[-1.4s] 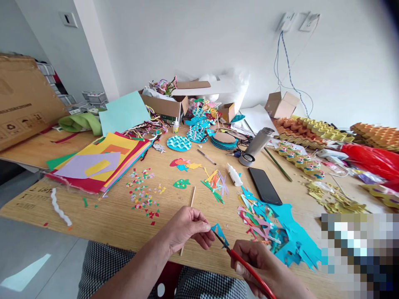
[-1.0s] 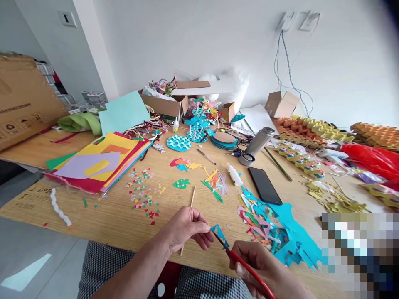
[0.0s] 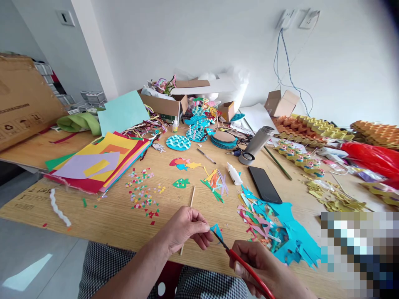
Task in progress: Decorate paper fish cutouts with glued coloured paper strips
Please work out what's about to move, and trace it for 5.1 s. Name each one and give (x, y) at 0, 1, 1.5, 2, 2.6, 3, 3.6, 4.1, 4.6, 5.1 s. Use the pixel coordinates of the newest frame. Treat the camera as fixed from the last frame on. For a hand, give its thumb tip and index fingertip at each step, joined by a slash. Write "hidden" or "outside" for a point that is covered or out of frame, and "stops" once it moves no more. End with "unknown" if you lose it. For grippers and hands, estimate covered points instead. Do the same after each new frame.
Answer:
red-handled scissors: (235, 257) (234, 258) (234, 257) (240, 259) (241, 266) (240, 267) (240, 271) (230, 246) (225, 245) (219, 244)
small blue paper piece: (214, 228) (214, 230) (214, 228) (211, 229) (210, 238) (209, 243) (207, 253) (210, 219) (212, 217) (212, 213)
left hand: (212, 228)/(209, 232) (214, 229)/(208, 233) (213, 227)/(208, 232) (210, 227)/(207, 229) (210, 236)/(207, 237) (210, 241)/(207, 243) (209, 251)/(206, 251) (209, 223)/(207, 226) (216, 220)/(211, 222) (214, 216)/(209, 217)
right hand: (228, 265)/(238, 272) (224, 268)/(237, 271) (223, 264)/(239, 269) (242, 268)/(241, 279) (244, 271)/(241, 289) (243, 271)/(241, 291) (239, 268)/outside (228, 243)/(228, 261) (220, 240)/(217, 256) (216, 242)/(211, 257)

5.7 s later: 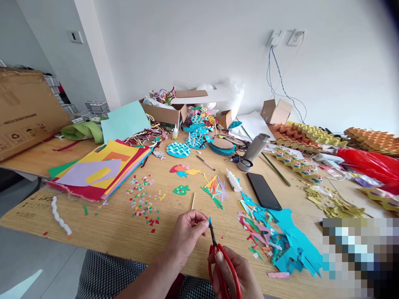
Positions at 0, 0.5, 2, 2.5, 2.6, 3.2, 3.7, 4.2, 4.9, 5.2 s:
red-handled scissors: (217, 251) (216, 251) hidden hidden hidden (225, 251) (232, 235) (226, 233) (218, 230) (214, 229)
small blue paper piece: (209, 220) (209, 220) (209, 224) (211, 228) (211, 228) (213, 229) (199, 221) (179, 211) (180, 213) (185, 191)
blue triangular paper offcut: hidden hidden (207, 236) (209, 239) (209, 239) (213, 238) (215, 225) stops
left hand: (210, 222)/(209, 225) (211, 222)/(209, 224) (211, 225)/(207, 226) (213, 228)/(209, 229) (213, 228)/(209, 229) (216, 226)/(213, 228) (199, 221)/(198, 224) (180, 210)/(179, 215) (182, 210)/(180, 216) (172, 202)/(174, 204)

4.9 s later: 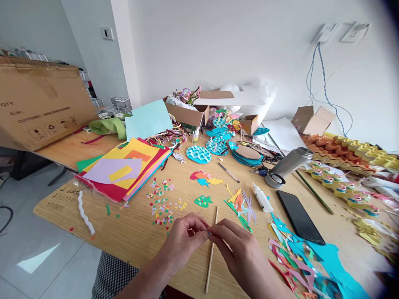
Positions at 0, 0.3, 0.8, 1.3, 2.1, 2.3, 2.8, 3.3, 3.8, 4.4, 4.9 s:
small blue paper piece: (209, 234) (210, 205) (206, 201) (205, 201) hidden hidden hidden hidden hidden hidden hidden
thin wooden stick: (212, 250) (212, 250) (212, 250) (212, 250) (212, 250) (212, 250) (213, 246) (254, 191) (238, 193) (235, 194) (234, 194)
left hand: (211, 232)/(209, 237) (198, 218)/(199, 220) (195, 223)/(202, 223) (196, 225)/(203, 225) (195, 224)/(202, 225) (196, 224)/(204, 224) (200, 214)/(205, 205) (207, 221)/(209, 205) stops
right hand: (213, 236)/(203, 235) (212, 205)/(209, 208) (209, 200)/(204, 201) (208, 200)/(203, 201) (215, 200)/(211, 203) (220, 222)/(215, 226) (215, 232)/(219, 238) (231, 189)/(231, 191) (217, 196)/(215, 198) stops

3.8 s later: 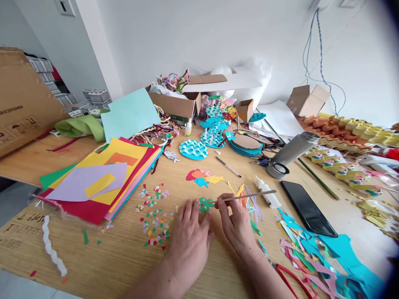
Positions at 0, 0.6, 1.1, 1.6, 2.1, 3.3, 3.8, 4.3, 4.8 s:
thin wooden stick: (244, 196) (239, 197) (239, 197) (241, 198) (238, 197) (223, 187) (209, 195) (213, 194) (213, 193)
right hand: (219, 200)/(217, 204) (217, 202)/(215, 204) (216, 202)/(215, 204) (217, 202)/(216, 204) (216, 202)/(215, 204) (225, 197)/(218, 196) (211, 205)/(208, 207) stops

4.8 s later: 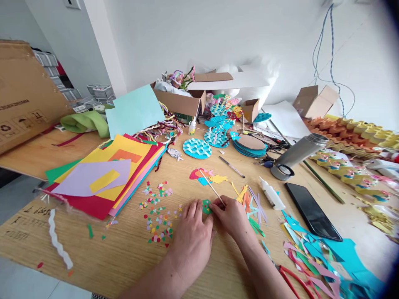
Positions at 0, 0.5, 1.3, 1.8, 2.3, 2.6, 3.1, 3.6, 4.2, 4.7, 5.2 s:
left hand: (211, 226)/(210, 218) (212, 227)/(210, 217) (211, 226)/(210, 217) (211, 226)/(209, 217) (210, 227)/(210, 217) (210, 227)/(210, 216) (211, 228)/(210, 222) (196, 207)/(202, 203) (201, 220)/(209, 212) (200, 217)/(213, 207) (196, 213)/(205, 199)
right hand: (213, 205)/(212, 208) (213, 205)/(211, 208) (213, 203)/(212, 207) (212, 204)/(212, 208) (212, 205)/(213, 208) (211, 205)/(214, 208) (218, 202)/(215, 204) (219, 204)/(213, 203) (219, 201)/(214, 206) (224, 198)/(217, 199) (218, 205)/(210, 201)

